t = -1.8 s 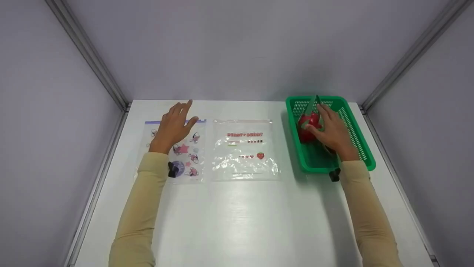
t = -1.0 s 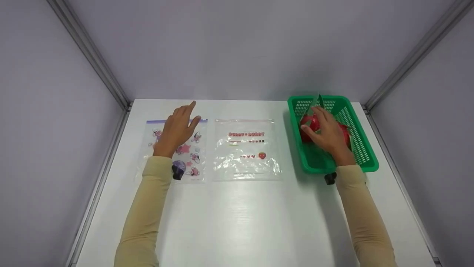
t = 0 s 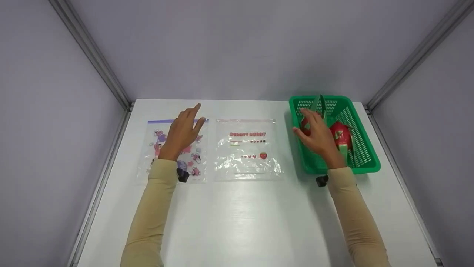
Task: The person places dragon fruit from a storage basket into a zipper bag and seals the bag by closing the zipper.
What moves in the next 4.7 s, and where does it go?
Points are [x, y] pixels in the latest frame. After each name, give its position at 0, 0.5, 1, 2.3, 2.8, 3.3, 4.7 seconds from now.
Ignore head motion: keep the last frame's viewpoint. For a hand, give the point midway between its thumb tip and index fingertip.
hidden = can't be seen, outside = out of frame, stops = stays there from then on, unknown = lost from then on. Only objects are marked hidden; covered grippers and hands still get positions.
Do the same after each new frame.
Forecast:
left hand: [204, 112] [207, 115] [209, 117] [215, 128] [217, 132] [219, 137] [218, 144]
right hand: [297, 119] [292, 122] [288, 125] [277, 133] [272, 138] [271, 141] [279, 147]

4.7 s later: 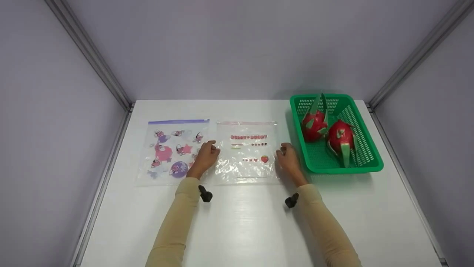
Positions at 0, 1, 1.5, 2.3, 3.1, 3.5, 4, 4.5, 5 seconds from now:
left hand: [219, 145] [218, 146] [217, 145] [216, 138] [218, 132] [218, 130] [219, 130] [222, 128] [221, 125]
right hand: [280, 147] [279, 151] [279, 147] [280, 143] [281, 141] [281, 139] [281, 132] [283, 126] [283, 127]

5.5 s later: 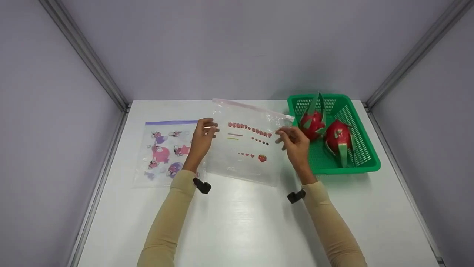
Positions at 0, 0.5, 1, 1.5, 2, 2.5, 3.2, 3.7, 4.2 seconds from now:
left hand: [215, 122] [213, 119] [229, 118] [234, 117] [236, 118] [236, 118] [241, 115] [249, 114] [252, 112]
right hand: [281, 130] [278, 133] [274, 137] [269, 141] [266, 144] [266, 146] [266, 136] [262, 120] [259, 116]

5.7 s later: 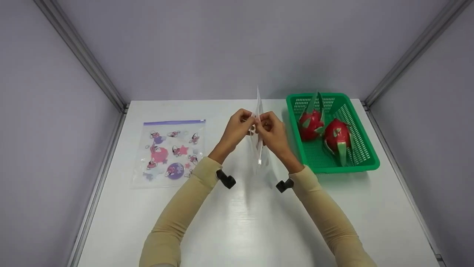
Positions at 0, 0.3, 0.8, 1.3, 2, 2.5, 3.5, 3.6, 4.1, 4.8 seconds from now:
clear zipper bag with pink zip and strawberry print: [258, 138] [258, 136] [257, 140] [256, 138] [252, 140] [253, 140] [251, 143] stops
left hand: [256, 116] [257, 117] [250, 117] [238, 111] [230, 111] [229, 111] [238, 113] [239, 114] stops
right hand: [257, 120] [256, 121] [267, 118] [277, 113] [282, 113] [283, 113] [277, 114] [276, 115] [275, 116] [282, 112]

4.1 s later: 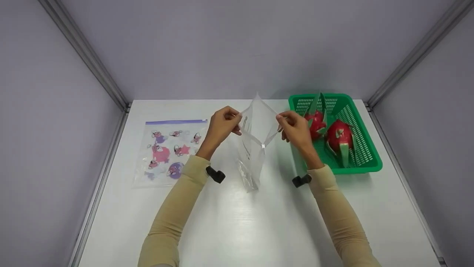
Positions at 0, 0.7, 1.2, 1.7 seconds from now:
right hand: [277, 116] [284, 113] [297, 108] [308, 106]

